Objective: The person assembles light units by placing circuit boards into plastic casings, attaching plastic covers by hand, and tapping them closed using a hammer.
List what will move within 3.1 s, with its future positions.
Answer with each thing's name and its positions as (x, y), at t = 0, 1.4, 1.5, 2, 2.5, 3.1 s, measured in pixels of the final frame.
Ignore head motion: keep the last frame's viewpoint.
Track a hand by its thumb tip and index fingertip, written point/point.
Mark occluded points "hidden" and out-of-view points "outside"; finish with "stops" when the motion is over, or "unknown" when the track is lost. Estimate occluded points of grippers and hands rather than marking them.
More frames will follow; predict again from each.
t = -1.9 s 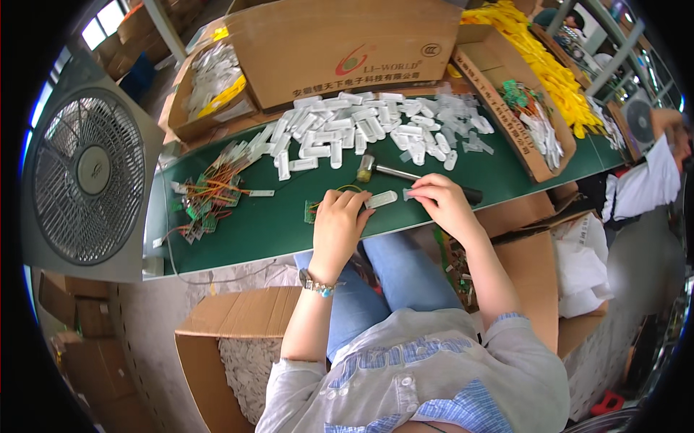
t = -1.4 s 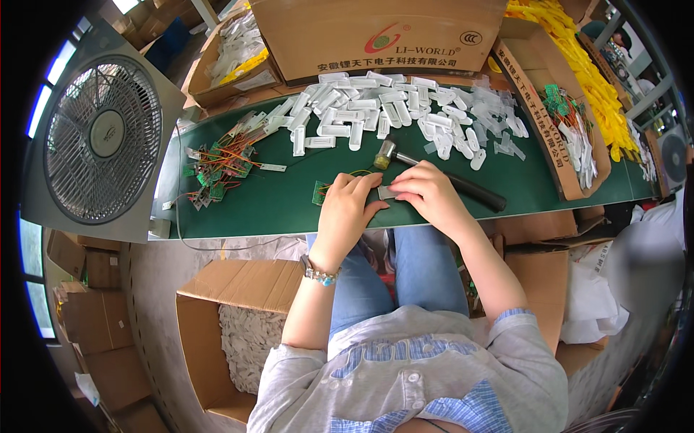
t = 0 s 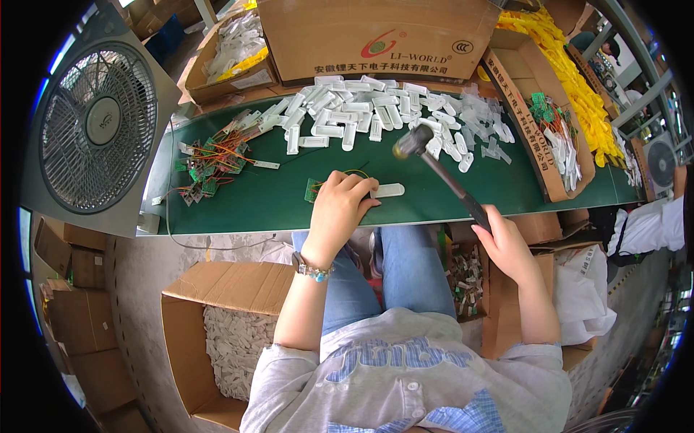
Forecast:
black-handled hammer: (447, 179) (423, 178) (423, 178) (437, 183) stops
green circuit board with wires: (312, 191) (313, 190) (312, 194) (348, 168) (541, 115) (549, 113)
white plastic casing: (387, 191) (383, 191) (383, 194) (387, 152) (560, 141) (567, 138)
clear plastic cover: (388, 189) (385, 190) (384, 193) (387, 151) (560, 141) (567, 138)
left hand: (375, 202)/(374, 186) (372, 201)/(370, 186) (369, 203)/(368, 189) (362, 195)/(352, 160) (362, 204)/(352, 170) (359, 192)/(358, 164)
right hand: (473, 227)/(479, 210) (451, 209)/(454, 195) (445, 201)/(448, 183) (402, 167)/(388, 147) (567, 142)/(567, 130) (565, 137)/(569, 125)

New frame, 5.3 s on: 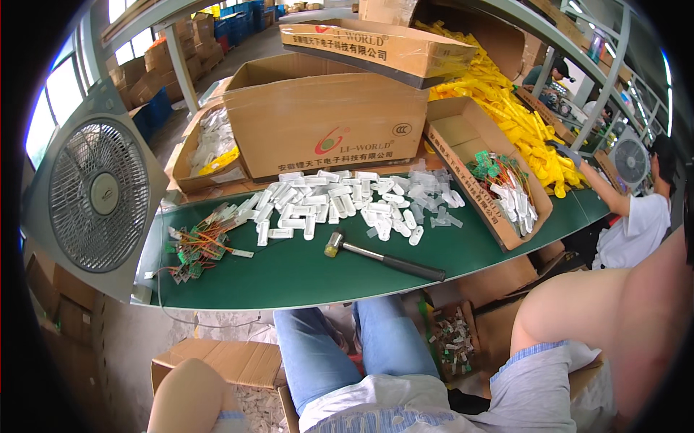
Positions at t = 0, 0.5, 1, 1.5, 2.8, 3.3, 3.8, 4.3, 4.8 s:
white plastic casing: hidden hidden hidden hidden (316, 268) (312, 281) (319, 280) (329, 275) (344, 276)
green circuit board with wires: hidden hidden hidden hidden hidden hidden (193, 236) (175, 206) (260, 286)

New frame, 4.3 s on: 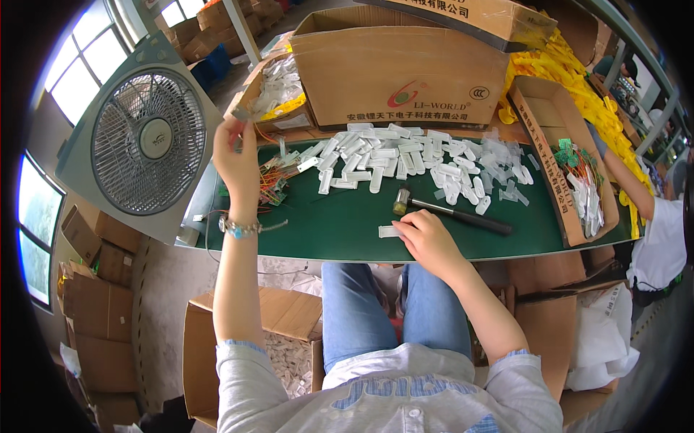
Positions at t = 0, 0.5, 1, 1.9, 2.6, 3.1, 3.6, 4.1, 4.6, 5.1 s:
white plastic casing: (390, 231) (405, 234) (398, 235) (387, 236) (384, 233) (383, 232) (392, 231) (391, 233) (389, 231) (388, 225)
green circuit board with wires: (239, 146) (318, 232) (320, 235) (312, 238) (315, 233) (316, 224) (318, 223) (317, 225) (316, 224) (319, 220)
left hand: (245, 124)/(237, 118) (383, 244)/(392, 231) (371, 245)/(379, 236) (366, 247)/(368, 242) (370, 242)/(372, 224) (374, 241)/(375, 229) (378, 239)/(380, 229) (376, 241)/(379, 229) (372, 237)/(377, 227) (371, 232)/(377, 222)
right hand: (402, 239)/(395, 225) (411, 244)/(406, 217) (412, 247)/(400, 239) (395, 250)/(387, 241) (396, 243)/(387, 237) (394, 242)/(385, 237) (486, 165)/(486, 160) (494, 170)/(495, 163) (499, 172)/(501, 169) (511, 171)/(513, 168)

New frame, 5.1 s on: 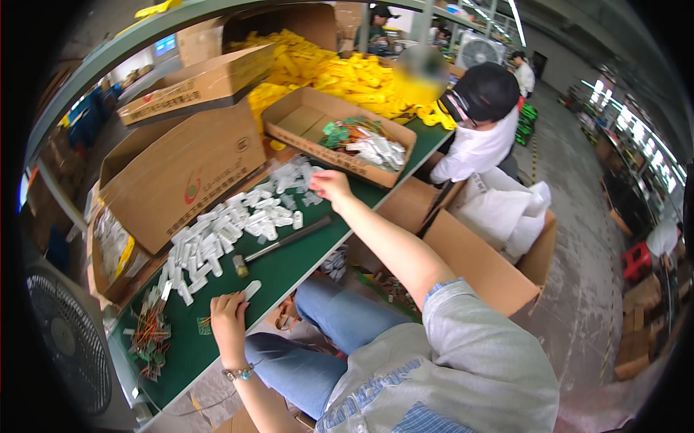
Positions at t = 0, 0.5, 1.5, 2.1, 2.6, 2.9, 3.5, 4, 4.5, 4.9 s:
clear plastic cover: (313, 173) (321, 174) (323, 174) (319, 175) (259, 179) (272, 255) (299, 230) (309, 193) (308, 192) (288, 202)
right hand: (310, 179)/(310, 175) (327, 177)/(327, 173) (331, 178)/(330, 177) (319, 186)/(322, 170) (251, 178)/(243, 166) (273, 260)/(278, 259) (294, 240)/(299, 241) (307, 197)/(311, 194) (311, 197)/(309, 191) (288, 211)/(282, 199)

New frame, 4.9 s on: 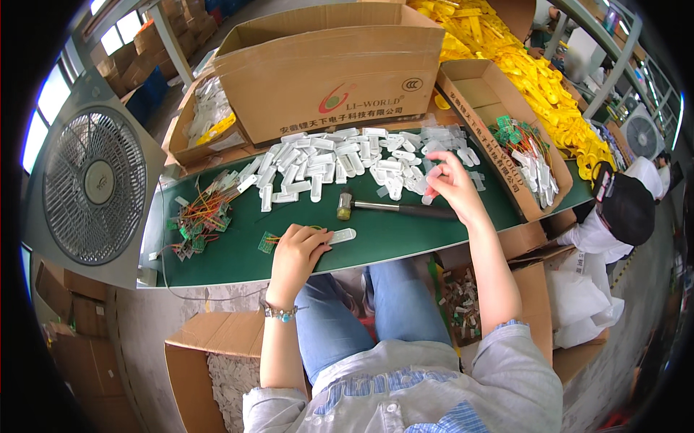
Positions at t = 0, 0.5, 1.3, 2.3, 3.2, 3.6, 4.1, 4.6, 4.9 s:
black-handled hammer: (397, 208) (397, 208) (397, 208) (394, 213) (381, 234) (391, 210) (400, 213) stops
white plastic casing: (342, 236) (343, 237) (342, 237) (344, 233) (343, 234) (343, 235) (341, 235) (319, 231) (373, 167)
green circuit board with wires: (268, 242) (271, 243) (271, 243) (273, 240) (273, 240) (273, 242) (273, 243) (261, 256) (335, 192)
clear plastic cover: (430, 170) (372, 228) (344, 235) (345, 233) (344, 234) (344, 234) (342, 234) (319, 231) (373, 167)
left hand: (325, 246)/(328, 234) (332, 247)/(330, 227) (333, 250)/(327, 228) (333, 246)/(331, 233) (335, 248)/(318, 223) (331, 248)/(327, 231) (330, 245)/(325, 233) (314, 245)/(306, 230) (313, 242)/(303, 225)
right hand: (425, 179)/(425, 163) (380, 235)/(379, 223) (350, 243)/(345, 232) (431, 255)/(425, 237) (424, 266)/(413, 236) (422, 246)/(418, 222) (376, 166)/(380, 162) (306, 224)/(307, 215) (378, 165)/(373, 159)

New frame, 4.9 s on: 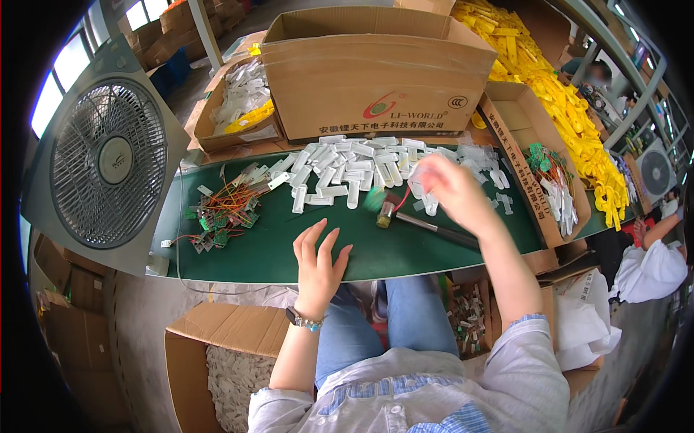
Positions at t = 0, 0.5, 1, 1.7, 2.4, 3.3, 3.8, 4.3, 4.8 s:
white plastic casing: (419, 181) (558, 167) (544, 172) stops
green circuit board with wires: (374, 200) (542, 157) stops
clear plastic cover: (419, 181) (558, 167) (544, 172) stops
white plastic casing: hidden hidden hidden (371, 176) (372, 248) (371, 244) (372, 245) (378, 250) (384, 249)
green circuit board with wires: hidden hidden hidden hidden (227, 201) (220, 158) (250, 161) (240, 194) (301, 235)
left hand: (344, 247)/(338, 230) (347, 243)/(344, 229) (348, 244)/(345, 230) (351, 243)/(349, 231) (269, 181)/(269, 182) (175, 102)/(185, 97) (205, 104)/(210, 107) (217, 169)/(218, 162) (368, 248)/(371, 242)
right hand: (422, 179)/(417, 173) (559, 170)/(557, 168) (469, 124)/(468, 123) (367, 183)/(368, 169) (377, 255)/(373, 247) (378, 250)/(372, 243) (378, 251)/(373, 243) (386, 254)/(375, 237) (390, 258)/(382, 229)

